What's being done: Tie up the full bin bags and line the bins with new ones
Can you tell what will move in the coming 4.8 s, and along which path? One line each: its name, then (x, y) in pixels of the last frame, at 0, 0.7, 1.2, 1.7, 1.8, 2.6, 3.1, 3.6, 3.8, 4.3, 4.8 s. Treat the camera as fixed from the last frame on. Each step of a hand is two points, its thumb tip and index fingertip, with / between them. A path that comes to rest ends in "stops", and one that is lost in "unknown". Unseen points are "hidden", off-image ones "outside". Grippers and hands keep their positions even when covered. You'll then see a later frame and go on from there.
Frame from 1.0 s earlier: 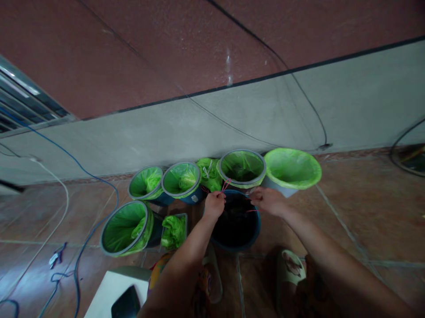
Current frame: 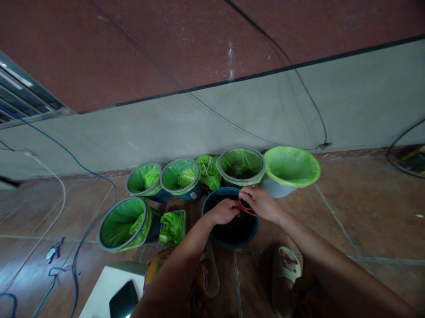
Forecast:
left hand: (239, 212)/(245, 216) (234, 200)/(238, 205) (236, 205)/(243, 205) (239, 203)/(244, 205) (238, 201)/(244, 202) (234, 193)/(233, 197) (235, 193)/(233, 197) (240, 202)/(241, 205) (236, 199)/(236, 201) (235, 202)/(233, 201) (239, 204)/(240, 199)
right hand: (240, 194)/(243, 202) (239, 201)/(240, 208) (245, 204)/(234, 202) unknown

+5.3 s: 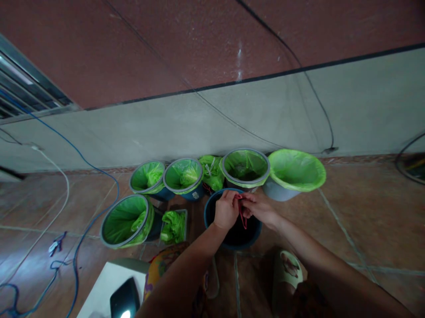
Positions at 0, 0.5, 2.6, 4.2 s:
black bin bag with red drawstring: (238, 229) (239, 227) (238, 223) (216, 171)
left hand: (234, 199)/(241, 198) (242, 196)/(243, 196) (233, 194)/(238, 199) (204, 160)/(205, 151)
right hand: (239, 203)/(236, 203) (240, 198)/(240, 202) (250, 201)/(248, 204) (203, 132)/(205, 135)

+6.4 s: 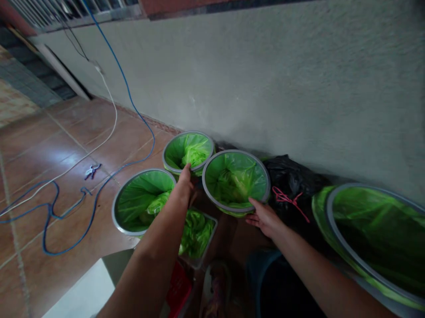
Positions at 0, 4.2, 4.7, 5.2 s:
green bin bag: (195, 233) outside hidden hidden

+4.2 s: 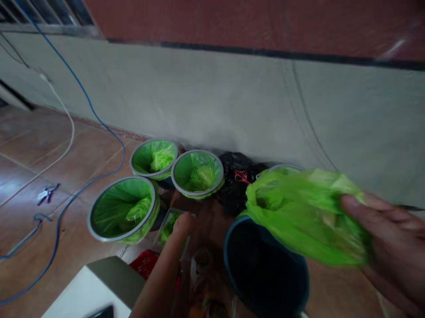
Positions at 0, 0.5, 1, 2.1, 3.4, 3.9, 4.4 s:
green bin bag: (307, 215) outside outside outside outside outside (398, 293)

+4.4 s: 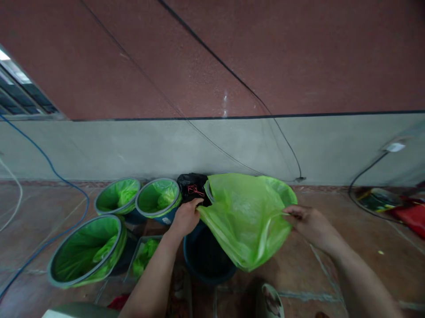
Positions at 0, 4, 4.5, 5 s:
green bin bag: (247, 218) (233, 249) (216, 248) (228, 249)
right hand: (284, 216)/(282, 218) (268, 266)/(263, 255) (231, 240)/(229, 244) (244, 224)/(245, 232)

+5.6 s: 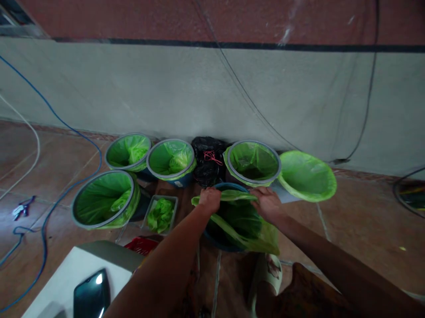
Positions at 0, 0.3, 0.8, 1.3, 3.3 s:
left hand: (216, 201)/(219, 199) (212, 194)/(214, 191) (223, 193)/(223, 194) (225, 185)/(224, 191) (223, 190)/(227, 191)
right hand: (254, 201)/(251, 195) (252, 192)/(250, 195) (247, 191)/(248, 188) (243, 201)/(243, 198) (241, 203)/(240, 191)

